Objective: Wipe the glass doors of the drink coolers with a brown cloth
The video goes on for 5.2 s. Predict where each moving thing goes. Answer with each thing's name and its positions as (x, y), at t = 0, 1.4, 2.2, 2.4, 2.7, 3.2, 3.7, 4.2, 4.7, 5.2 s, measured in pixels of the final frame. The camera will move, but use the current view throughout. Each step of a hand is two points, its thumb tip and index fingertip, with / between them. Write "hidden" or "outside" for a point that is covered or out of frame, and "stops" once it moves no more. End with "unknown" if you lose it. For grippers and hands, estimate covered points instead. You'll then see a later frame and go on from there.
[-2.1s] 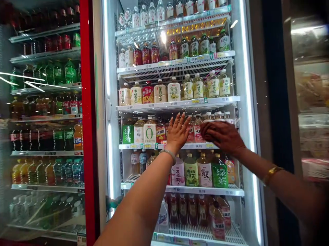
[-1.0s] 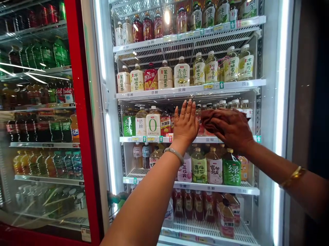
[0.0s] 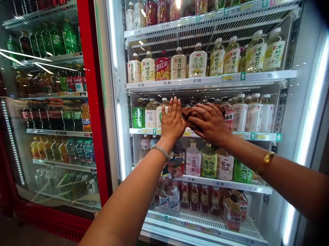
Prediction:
brown cloth: (198, 116) (174, 113) (153, 109) (160, 130) (172, 119) (192, 152) (207, 163) (222, 165) (231, 165) (248, 165)
left hand: (181, 118)/(179, 101) (156, 123)/(159, 110) (141, 118)/(137, 104) (142, 118)/(139, 105) (149, 130)/(142, 118) (166, 164)/(158, 153) (178, 166)/(171, 154) (190, 165)/(183, 153) (203, 166)/(198, 154) (213, 172)/(212, 158)
right hand: (193, 126)/(189, 118) (170, 121)/(166, 113) (145, 119)/(144, 111) (157, 137)/(152, 131) (165, 128)/(163, 120) (188, 161)/(182, 155) (200, 171)/(197, 162) (213, 173)/(215, 167) (221, 172)/(223, 166) (237, 172)/(241, 164)

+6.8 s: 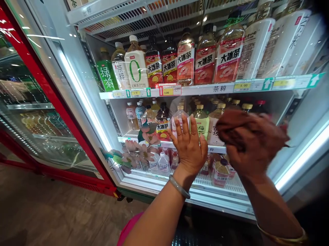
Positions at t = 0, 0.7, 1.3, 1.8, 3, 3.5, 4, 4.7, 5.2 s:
brown cloth: (244, 129) (266, 127) (289, 126) (306, 134) (310, 134) (281, 127) (226, 118) (199, 124) (185, 124)
left hand: (199, 137)/(192, 118) (207, 135)/(203, 115) (221, 138)/(224, 117) (223, 141)/(225, 118) (218, 147)/(223, 127) (227, 154)/(222, 129) (232, 148)/(226, 110) (202, 136)/(203, 118) (193, 137)/(192, 121)

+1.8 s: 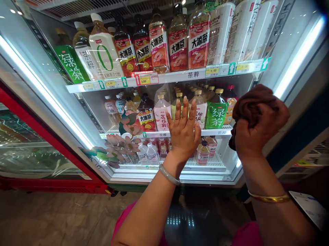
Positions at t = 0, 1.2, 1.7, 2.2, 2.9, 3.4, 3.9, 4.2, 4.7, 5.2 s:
brown cloth: (256, 109) (259, 109) (237, 105) (192, 99) (174, 110) (161, 111) (145, 115) (158, 121) (156, 126) (133, 121)
left hand: (197, 123)/(195, 102) (194, 130)/(195, 111) (199, 134)/(192, 112) (198, 125)/(192, 93) (178, 121)/(176, 103) (170, 122)/(167, 107) (155, 125)/(151, 111) (163, 130)/(161, 119) (161, 135)/(159, 124) (140, 127)/(135, 116)
right hand: (238, 121)/(250, 106) (238, 120)/(260, 104) (219, 121)/(227, 105) unknown

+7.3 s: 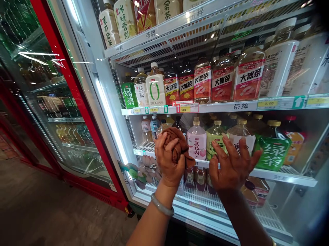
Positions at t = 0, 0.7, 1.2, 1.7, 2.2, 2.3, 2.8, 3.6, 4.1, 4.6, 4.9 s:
brown cloth: (175, 146) (179, 149) (177, 149) (169, 143) (188, 150) (171, 142) (185, 146) (182, 148) (172, 145) (162, 140) (191, 154)
left hand: (179, 153)/(179, 142) (182, 156)/(183, 146) (181, 155)/(180, 145) (174, 148)/(173, 138) (191, 157)/(193, 148) (178, 149)/(177, 139) (190, 153)/(192, 144) (188, 155)/(188, 146) (179, 152)/(177, 142) (167, 147)/(165, 136) (196, 163)/(198, 154)
right hand: (213, 155)/(213, 144) (213, 156)/(212, 144) (214, 155)/(212, 144) (213, 156)/(212, 144) (214, 156)/(211, 144) (213, 157)/(212, 144) (212, 156)/(212, 142) (213, 155)/(221, 140) stops

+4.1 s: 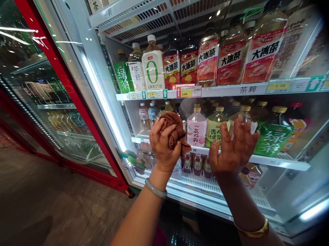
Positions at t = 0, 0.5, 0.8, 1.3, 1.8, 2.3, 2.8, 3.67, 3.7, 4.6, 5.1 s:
brown cloth: (172, 131) (160, 124) (191, 139) (168, 129) (163, 129) (170, 127) (196, 143) (185, 127) (187, 127) (240, 144) (243, 146)
left hand: (178, 138)/(177, 127) (166, 132)/(164, 120) (196, 148)/(199, 139) (172, 137)/(170, 126) (169, 135)/(166, 124) (175, 137)/(175, 127) (199, 150)/(203, 142) (188, 134)/(189, 124) (192, 136)/(193, 125) (250, 158)/(258, 149) (257, 160)/(266, 152)
right hand: (215, 141)/(224, 124) (213, 140)/(224, 124) (212, 138)/(223, 124) (211, 138)/(223, 124) (211, 139)/(222, 124) (211, 139)/(223, 124) (211, 139)/(223, 125) (217, 139)/(224, 124) (219, 138)/(225, 124) (269, 135)/(283, 117) (270, 136)/(285, 119)

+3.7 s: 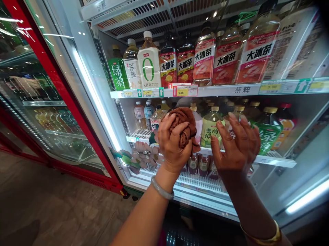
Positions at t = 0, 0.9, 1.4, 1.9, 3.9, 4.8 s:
brown cloth: (182, 126) (234, 143) (237, 145) (239, 147) (236, 153) (233, 131)
left hand: (188, 135)/(188, 125) (243, 156)/(250, 147) (249, 158)/(258, 150) (250, 158)/(258, 152) (249, 166)/(253, 160) (239, 146)/(241, 129)
right hand: (214, 137)/(220, 123) (260, 135)/(274, 117) (261, 135)/(276, 118) (264, 135)/(275, 117) (263, 134)/(276, 111) (277, 136)/(300, 118)

